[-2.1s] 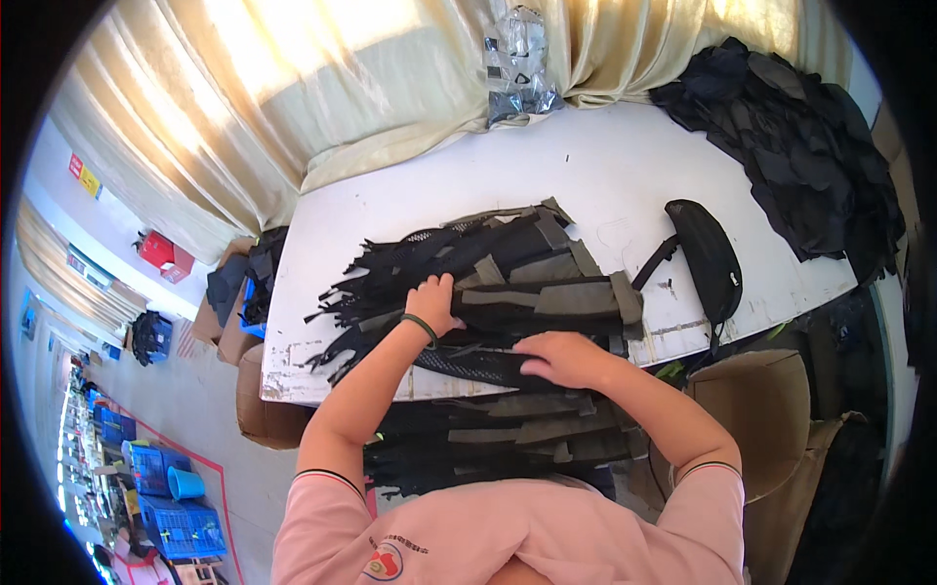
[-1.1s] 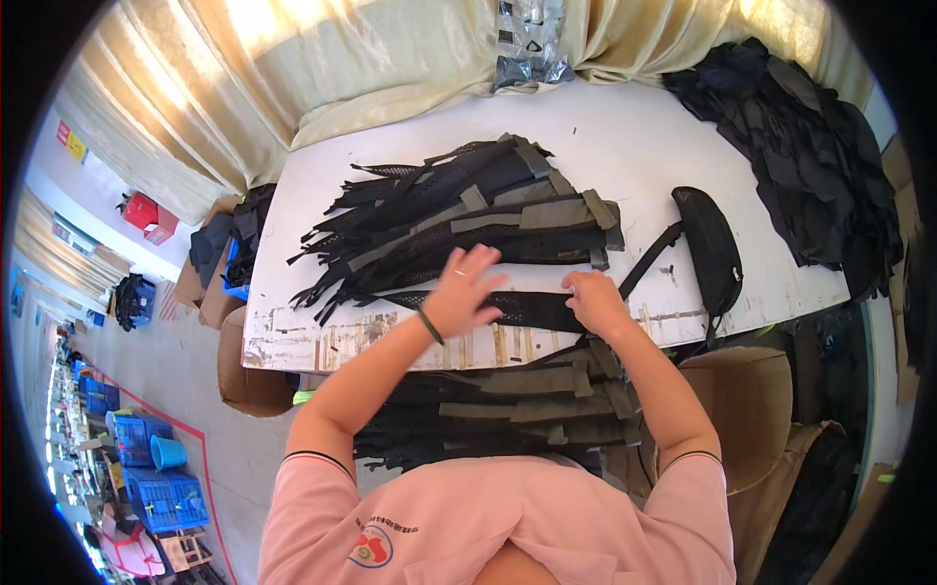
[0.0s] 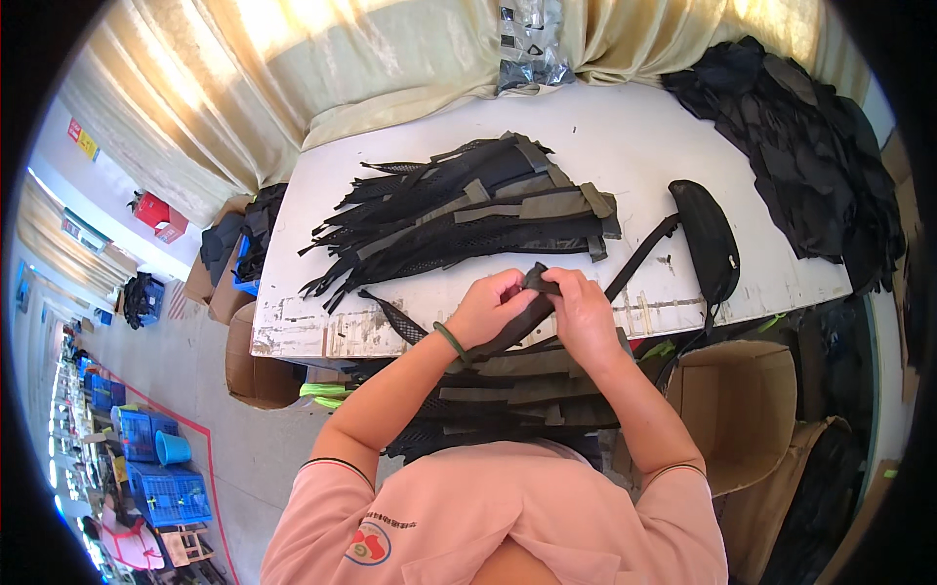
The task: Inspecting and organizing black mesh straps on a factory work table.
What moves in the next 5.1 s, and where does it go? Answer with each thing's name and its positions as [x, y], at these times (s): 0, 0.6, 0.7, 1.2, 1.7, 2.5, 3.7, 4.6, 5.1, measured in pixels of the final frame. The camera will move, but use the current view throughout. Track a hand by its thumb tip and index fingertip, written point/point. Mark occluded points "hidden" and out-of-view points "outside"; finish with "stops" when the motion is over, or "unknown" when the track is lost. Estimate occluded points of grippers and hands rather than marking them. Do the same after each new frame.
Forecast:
black and olive mesh strap: [490, 339] [485, 359] [484, 363] [484, 355] [485, 352] [500, 373] [506, 386] hidden hidden
black and olive mesh strap: [483, 211] [483, 211] [483, 211] [483, 211] [483, 211] [483, 211] [498, 354] [495, 365] [475, 368]
left hand: [532, 297]/[529, 296] [531, 328]/[521, 323] [534, 341]/[526, 333] [528, 330]/[527, 322] [524, 338]/[535, 326] [437, 384]/[428, 371] [553, 324]/[539, 318] [535, 332]/[544, 323] [528, 325]/[532, 320]
right hand: [549, 303]/[552, 274] [538, 308]/[548, 305] [542, 297]/[550, 297] [559, 307]/[551, 316] [546, 329]/[550, 324] [617, 371]/[625, 364] [581, 324]/[577, 300] [562, 343]/[552, 342] [629, 307]/[628, 296]

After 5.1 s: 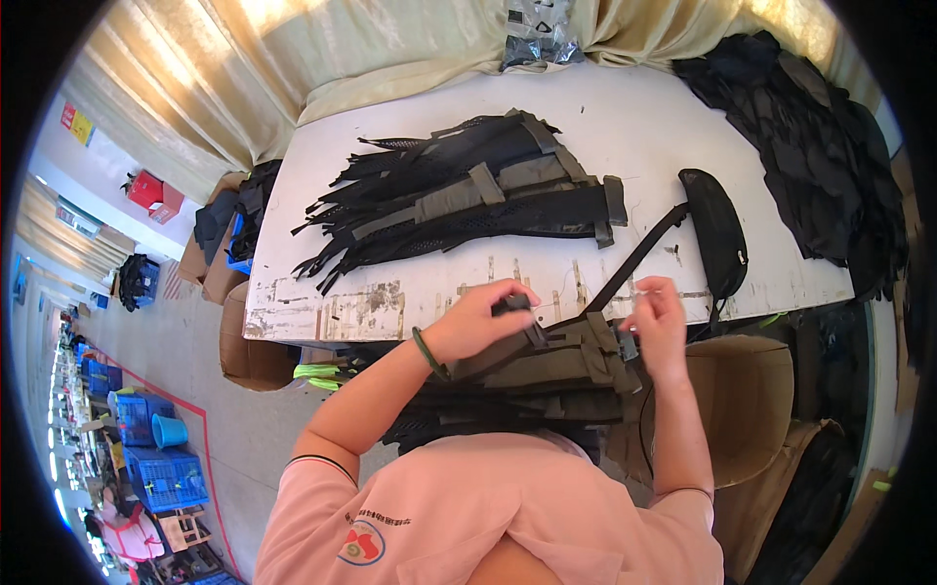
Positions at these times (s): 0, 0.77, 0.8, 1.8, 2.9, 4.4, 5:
black and olive mesh strap: [476, 358] [492, 361] [492, 360] [498, 376] hidden hidden hidden
black and olive mesh strap: [490, 219] [490, 219] [490, 219] [495, 221] [503, 363] [482, 360] [501, 349]
left hand: [533, 315]/[537, 310] [550, 327]/[557, 319] [554, 335]/[560, 325] [538, 414]/[557, 358] [574, 330]/[559, 315] [544, 306]/[543, 315] [410, 372]/[403, 355]
right hand: [638, 300]/[638, 288] [571, 327]/[574, 306] [577, 317]/[582, 298] [616, 216]/[621, 227] [577, 288]/[584, 290] [557, 328]/[568, 311] [647, 332]/[659, 335]

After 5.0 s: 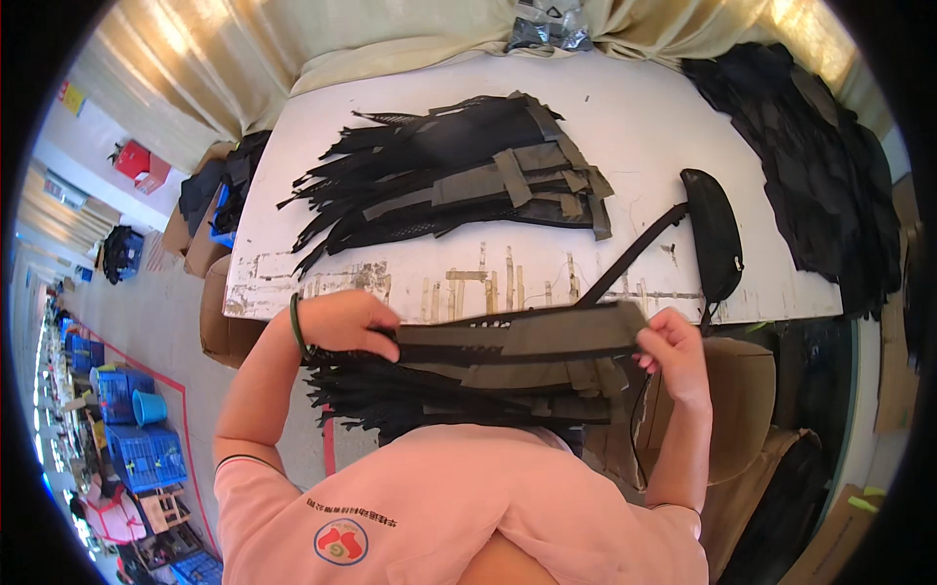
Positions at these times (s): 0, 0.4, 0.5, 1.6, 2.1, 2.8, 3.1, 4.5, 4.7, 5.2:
black and olive mesh strap: [461, 186] [461, 186] [458, 190] [473, 343] [480, 336] [473, 343] [475, 345] [486, 363] hidden hidden
black and olive mesh strap: hidden hidden hidden [475, 178] [475, 178] [475, 178] [475, 178] [492, 312] [482, 345] [484, 357]
left hand: [394, 361]/[387, 343] [481, 199]/[471, 167] [487, 193]/[480, 169] [541, 326]/[536, 317] [538, 312]/[539, 303] [539, 313]/[537, 297] [540, 304]/[535, 307] [483, 327]/[485, 295] [533, 301]/[531, 293] [543, 332]/[528, 321]
right hand: [641, 333]/[652, 336] [610, 332]/[623, 316] [592, 340]/[601, 319] [556, 282]/[565, 285] [563, 299]/[558, 302] [579, 295]/[585, 288] [563, 310]/[567, 299] [573, 274]/[583, 254] [548, 309]/[560, 284] [557, 314]/[563, 309]

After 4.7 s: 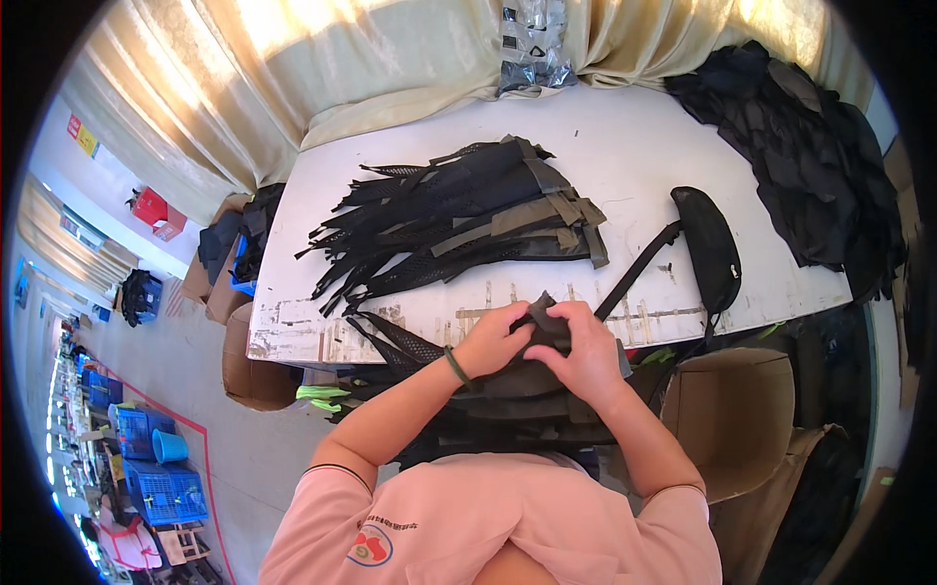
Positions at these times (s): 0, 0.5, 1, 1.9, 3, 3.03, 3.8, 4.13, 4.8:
black and olive mesh strap: [490, 373] [493, 385] [491, 386] [495, 378] [483, 398] [483, 398] hidden hidden hidden
black and olive mesh strap: [483, 230] [483, 230] [483, 230] [483, 230] [461, 239] [458, 246] [499, 335] [495, 343] [486, 355]
left hand: [536, 330]/[535, 323] [549, 358]/[534, 349] [543, 353]/[546, 346] [545, 355]/[542, 337] [467, 258]/[457, 242] [473, 268]/[464, 250] [490, 350]/[488, 325] [485, 343]/[488, 318] [562, 305]/[552, 299]
right hand: [550, 336]/[559, 312] [560, 341]/[566, 336] [572, 327]/[560, 330] [567, 354]/[571, 330] [539, 328]/[531, 308] [548, 315]/[542, 295] [571, 298]/[566, 282] [584, 280]/[574, 269] [572, 296]/[566, 275]

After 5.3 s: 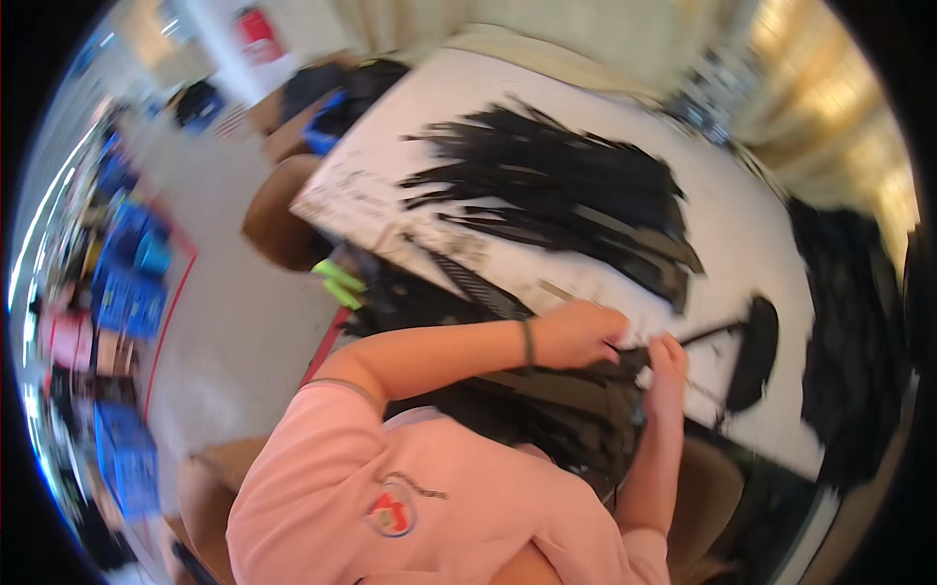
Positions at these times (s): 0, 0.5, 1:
black and olive mesh strap: [549, 344] [589, 354] [585, 349]
left hand: [613, 362]/[609, 343] [619, 345]/[633, 345] [623, 344]/[614, 341]
right hand: [653, 340]/[653, 359] [636, 382]/[624, 366] [671, 365]/[682, 355]

